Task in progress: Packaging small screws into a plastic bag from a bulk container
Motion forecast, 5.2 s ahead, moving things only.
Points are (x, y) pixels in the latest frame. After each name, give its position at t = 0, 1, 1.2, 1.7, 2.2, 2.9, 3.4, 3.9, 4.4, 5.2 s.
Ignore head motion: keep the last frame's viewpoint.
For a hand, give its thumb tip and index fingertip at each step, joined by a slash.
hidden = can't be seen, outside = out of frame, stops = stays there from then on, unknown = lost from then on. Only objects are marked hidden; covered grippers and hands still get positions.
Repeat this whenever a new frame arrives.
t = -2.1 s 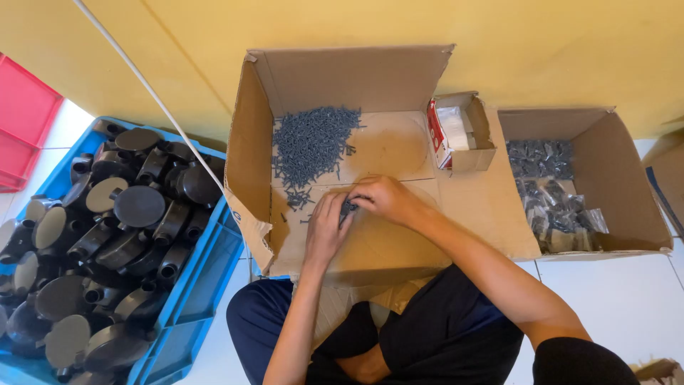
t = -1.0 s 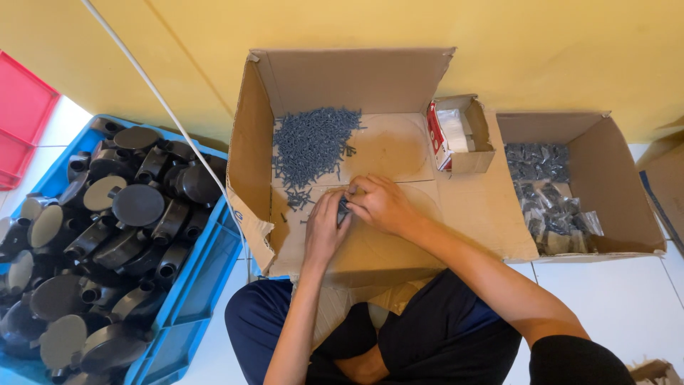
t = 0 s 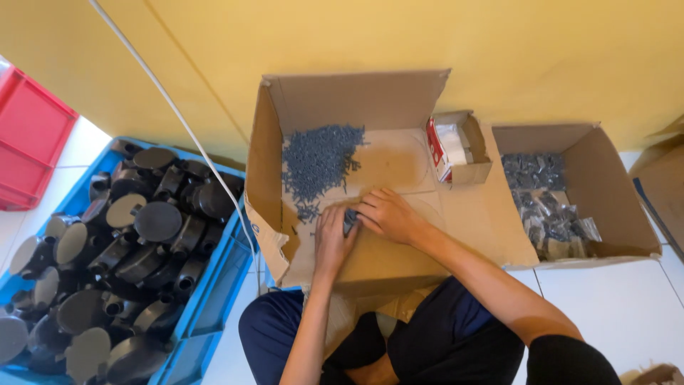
small clear plastic bag of screws: (349, 219) (357, 220) (358, 221) (357, 218) (359, 228) (366, 235) (367, 236) (365, 235) (362, 228) (364, 226)
handful of small grey screws: hidden (352, 187) (355, 189) (381, 204) (378, 221) hidden hidden (381, 244) (375, 237) (375, 234)
left hand: (358, 226)/(350, 207) (361, 227)/(362, 211) (363, 228)/(363, 211) (364, 225)/(360, 209) (368, 233)/(362, 217) (375, 239)/(369, 220) (372, 240)/(366, 219) (366, 239)/(360, 219) (360, 238)/(362, 213) (364, 235)/(365, 211)
right hand: (357, 217)/(358, 212) (344, 194)/(344, 186) (346, 195)/(346, 187) (363, 209)/(364, 202) (364, 219)/(367, 218) (373, 228)/(371, 224) (368, 245)/(369, 224) (364, 248)/(366, 223) (360, 243)/(365, 218) (363, 236)/(366, 213)

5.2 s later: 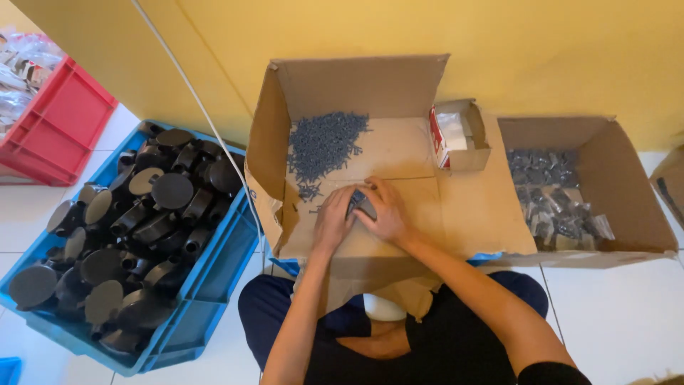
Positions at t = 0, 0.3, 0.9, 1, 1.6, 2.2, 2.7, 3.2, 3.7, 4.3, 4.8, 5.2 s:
small clear plastic bag of screws: (356, 201) (359, 199) (358, 195) (357, 195) (355, 195) (353, 179) (366, 142) stops
handful of small grey screws: (367, 209) (368, 207) (381, 189) (383, 186) (395, 169) (365, 149) (395, 131) (381, 137) (386, 137) (378, 139) stops
left hand: (356, 211)/(357, 187) (357, 212)/(357, 185) (357, 209)/(358, 178) (358, 209)/(358, 179) (359, 206)/(355, 179) (358, 191)/(348, 156) (372, 154)/(371, 129) (370, 155)/(371, 120) stops
right hand: (355, 211)/(358, 188) (355, 211)/(360, 186) (356, 208)/(359, 184) (355, 208)/(358, 183) (386, 163)/(386, 158) (360, 152)/(360, 146) (389, 122)/(388, 118) (370, 129)/(370, 126) (373, 130)/(372, 127) (367, 133)/(366, 131) (367, 131)/(367, 132) (368, 128)/(370, 138)

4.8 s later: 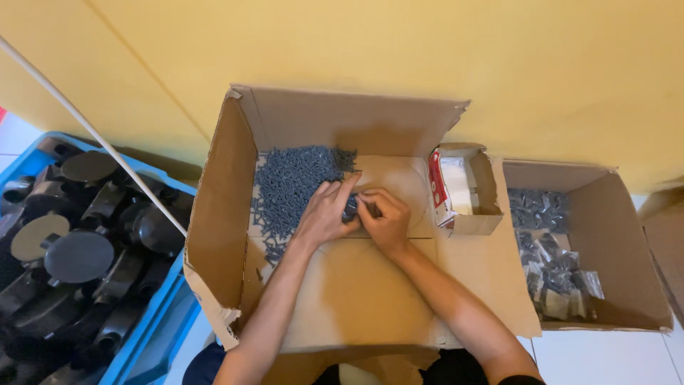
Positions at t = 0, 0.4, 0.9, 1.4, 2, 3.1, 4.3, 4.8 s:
left hand: (356, 219)/(358, 176) (354, 219)/(357, 176) (357, 214)/(356, 173) (356, 219)/(358, 172) (351, 206)/(349, 166) (352, 209)/(351, 160) (354, 206)/(345, 160) (355, 208)/(346, 160)
right hand: (358, 196)/(358, 199) (360, 195)/(361, 206) (357, 199)/(364, 214) (372, 193)/(366, 188) (365, 199)/(358, 192) (382, 176)/(377, 171) (353, 198)/(352, 194) (363, 195)/(361, 193)

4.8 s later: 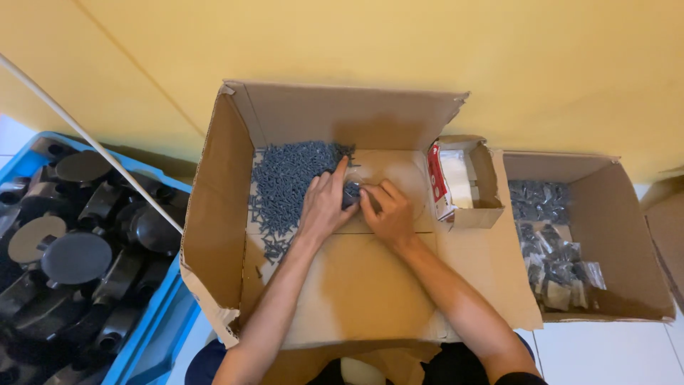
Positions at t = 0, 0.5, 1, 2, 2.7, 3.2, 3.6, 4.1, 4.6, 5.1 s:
small clear plastic bag of screws: (351, 192) (355, 194) (353, 194) (351, 196) (350, 196) (354, 195) (345, 232) (340, 265) (350, 297) (348, 301)
handful of small grey screws: hidden hidden hidden hidden hidden hidden hidden (352, 201) (402, 248) (376, 292)
left hand: (355, 205)/(344, 156) (355, 206)/(347, 159) (356, 205)/(347, 159) (357, 205)/(346, 158) (355, 209)/(345, 157) (356, 208)/(349, 160) (352, 248)/(343, 184) (346, 280)/(333, 237) (355, 312)/(341, 265) (356, 315)/(340, 270)
right hand: (362, 192)/(360, 189) (369, 190)/(367, 192) (362, 193)/(365, 198) (358, 198)/(358, 193) (354, 202)/(354, 199) (373, 195)/(367, 183) (370, 185)/(363, 184) (344, 213)/(347, 211) (392, 245)/(387, 240) (363, 292)/(362, 289)

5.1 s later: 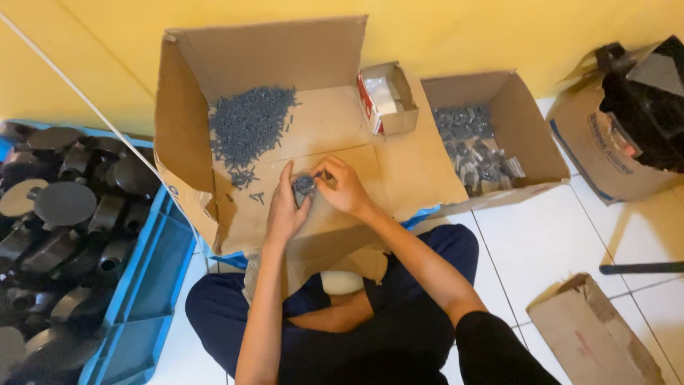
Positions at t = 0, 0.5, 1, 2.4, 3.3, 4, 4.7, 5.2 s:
right hand: (314, 180)/(312, 175) (314, 182)/(310, 177) (306, 184)/(304, 180) (306, 190)/(307, 190) (304, 186)/(305, 186) (306, 189)/(303, 188) stops

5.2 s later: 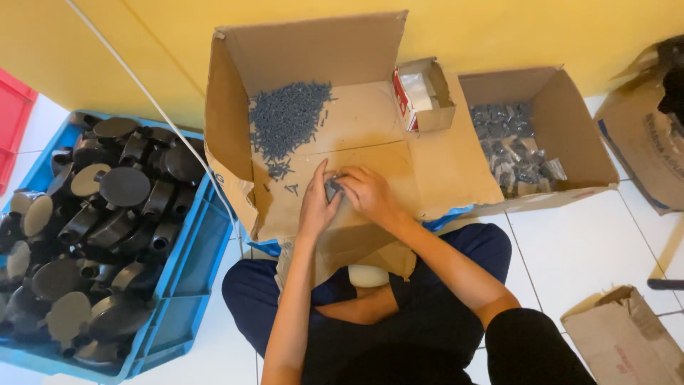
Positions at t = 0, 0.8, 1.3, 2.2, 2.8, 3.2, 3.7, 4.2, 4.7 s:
small clear plastic bag of screws: (332, 187) (335, 196) (337, 197) (338, 207) (337, 210) (338, 214) (335, 216) (340, 222) (345, 206)
left hand: (341, 196)/(327, 161) (344, 207)/(328, 169) (334, 207)/(328, 198) (324, 212)/(328, 212) (324, 215)/(327, 214) (323, 216)/(325, 215) (318, 219)/(320, 220) (322, 223)/(325, 218) (327, 215)/(329, 205)
right hand: (342, 187)/(338, 185) (340, 205)/(339, 179) (337, 196)/(341, 176) (338, 211)/(339, 194) (341, 214)/(343, 198) (342, 210)/(343, 201) (344, 206)/(341, 204) (348, 213)/(347, 200) (342, 216)/(359, 179)

